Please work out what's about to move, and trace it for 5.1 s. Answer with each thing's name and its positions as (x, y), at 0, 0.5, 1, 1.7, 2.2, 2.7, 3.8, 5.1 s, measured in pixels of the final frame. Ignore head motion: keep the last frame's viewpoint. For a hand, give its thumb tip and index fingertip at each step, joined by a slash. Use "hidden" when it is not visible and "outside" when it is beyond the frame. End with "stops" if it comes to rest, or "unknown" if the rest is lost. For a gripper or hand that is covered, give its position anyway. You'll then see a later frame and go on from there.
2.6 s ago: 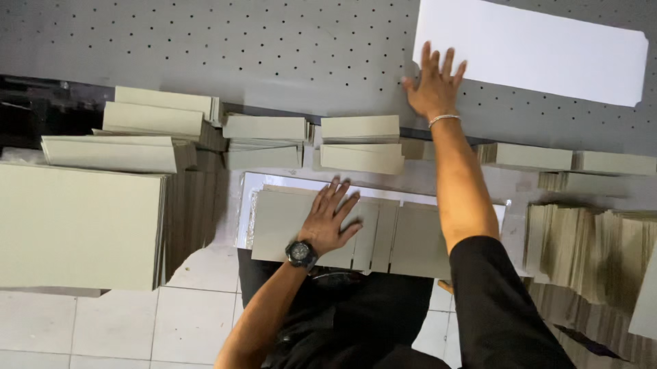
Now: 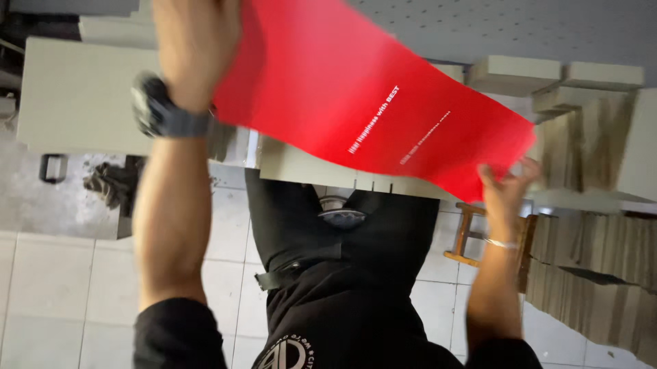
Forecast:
red printed cover sheet with white back: (370, 103) (383, 169) (380, 164) (372, 159) stops
left hand: (227, 7)/(224, 17) (255, 134)/(262, 122) (260, 131)/(267, 118) (257, 131)/(264, 117) (258, 131)/(264, 117) (298, 135)/(269, 116) (294, 134)/(272, 112) (281, 182)/(292, 155)
right hand: (481, 164)/(519, 159) (502, 194)/(520, 173) (496, 190)/(504, 165) (483, 182)/(490, 164) (483, 176)/(489, 158) (468, 171)/(504, 147) (347, 146)/(369, 120) (455, 199)/(454, 176)

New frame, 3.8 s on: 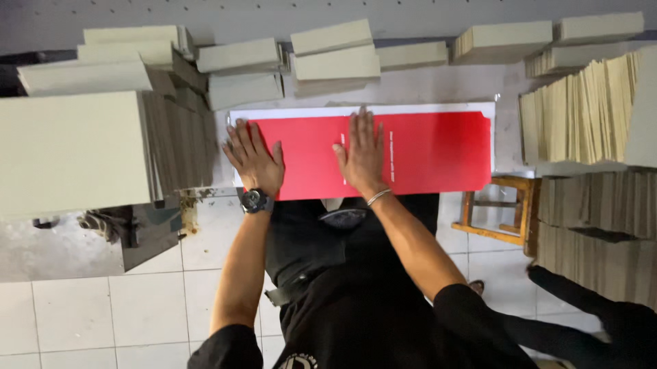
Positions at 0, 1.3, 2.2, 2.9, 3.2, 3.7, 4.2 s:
red printed cover sheet with white back: (364, 155) (363, 153) outside outside stops
narrow grey cardboard strip: hidden hidden hidden (390, 62) (425, 145) (382, 168) (381, 166)
left hand: (280, 142)/(252, 123) (276, 192)/(282, 165) unknown
right hand: (337, 145)/(356, 114) (456, 181)/(452, 159) outside (414, 84)/(414, 76) (426, 160)/(433, 155) (385, 180)/(388, 186) (390, 185)/(402, 185)

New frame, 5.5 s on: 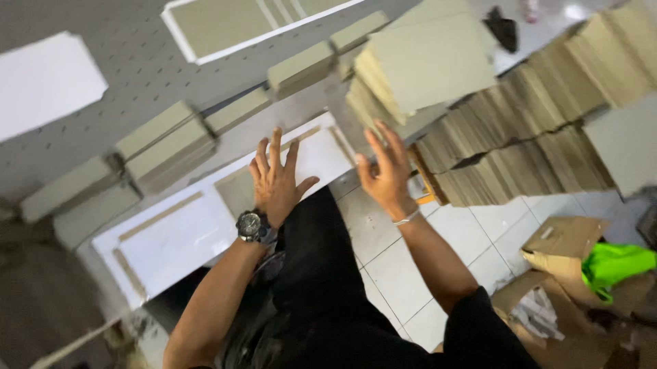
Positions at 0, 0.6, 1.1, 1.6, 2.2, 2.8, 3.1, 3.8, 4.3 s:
narrow grey cardboard strip: (234, 195) (234, 195) (234, 195) (234, 195) (234, 195) (234, 195) (234, 195) (238, 216) (242, 219)
large grey cardboard panel: (436, 56) (448, 42) (550, 80) (526, 120) (306, 179) (307, 173) (304, 173) (308, 178) (308, 178)
large grey cardboard panel: hidden hidden (432, 39) (319, 63) (153, 267) (182, 256) (188, 253) stops
left hand: (314, 181)/(294, 145) (401, 74)/(405, 35) (432, 97)/(413, 73) (280, 102)/(280, 71) (202, 287)/(175, 285) (225, 267)/(211, 270) (231, 262)/(222, 266) (231, 259)/(229, 264) (90, 147)/(78, 130)
right hand: (356, 156)/(363, 131) (495, 93)/(496, 58) (529, 132)/(523, 141) (491, 164)/(490, 189) (320, 198)/(302, 196) (325, 200)/(298, 195) (269, 220)/(250, 205) (222, 232)/(209, 210) (254, 156)/(257, 132)

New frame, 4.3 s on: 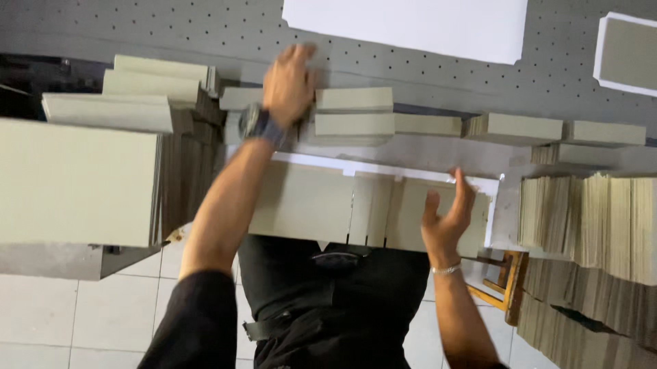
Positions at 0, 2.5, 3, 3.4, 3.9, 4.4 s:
red printed cover sheet with white back: (406, 23) (413, 180) (394, 231) (380, 225) (376, 221) (367, 215)
left hand: (308, 72)/(312, 53) (206, 84)/(173, 117) (262, 172)/(245, 165) (260, 169)/(248, 165) (256, 169)/(247, 166) (253, 172)/(239, 169)
right hand: (437, 190)/(461, 173) (589, 221)/(641, 227) (536, 238)/(541, 220) (515, 234)/(516, 216) (508, 230)/(509, 214) (487, 221)/(491, 207)

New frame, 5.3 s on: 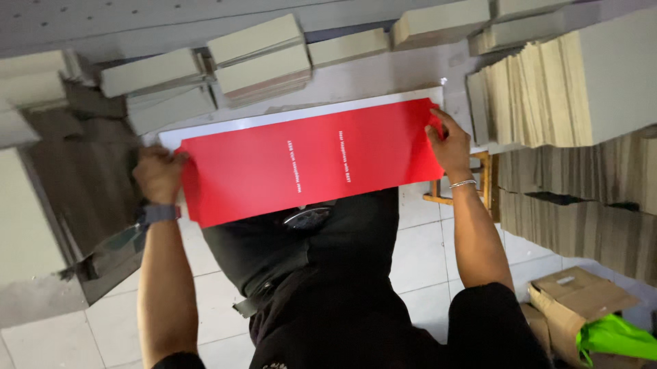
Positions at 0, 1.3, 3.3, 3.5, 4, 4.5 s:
red printed cover sheet with white back: (313, 162) (307, 171) outside outside outside outside
left hand: (183, 153)/(167, 154) (243, 149)/(218, 126) outside outside (160, 87)/(142, 72) (279, 125)/(284, 116)
right hand: (428, 126)/(431, 107) (358, 136)/(379, 111) outside (299, 64)/(292, 28) (282, 73)/(274, 47) (290, 132)/(294, 137)

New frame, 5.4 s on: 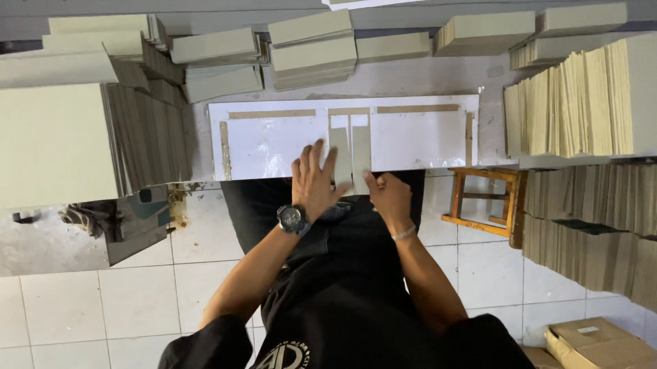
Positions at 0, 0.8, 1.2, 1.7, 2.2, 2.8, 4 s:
narrow grey cardboard strip: (340, 159) (342, 143) (353, 135) stops
narrow grey cardboard strip: (361, 159) (360, 142) (372, 134) stops
large grey cardboard panel: hidden hidden outside outside outside outside (424, 140)
large grey cardboard panel: hidden hidden hidden hidden outside outside (281, 150)
left hand: (352, 183)/(335, 149) (346, 187)/(342, 135) (448, 163)/(465, 108) (592, 120)/(650, 63) outside outside (298, 180)/(288, 175)
right hand: (366, 172)/(373, 194) (354, 143)/(361, 118) (520, 161)/(568, 141) outside outside (614, 290)/(633, 288) (445, 167)/(453, 170)

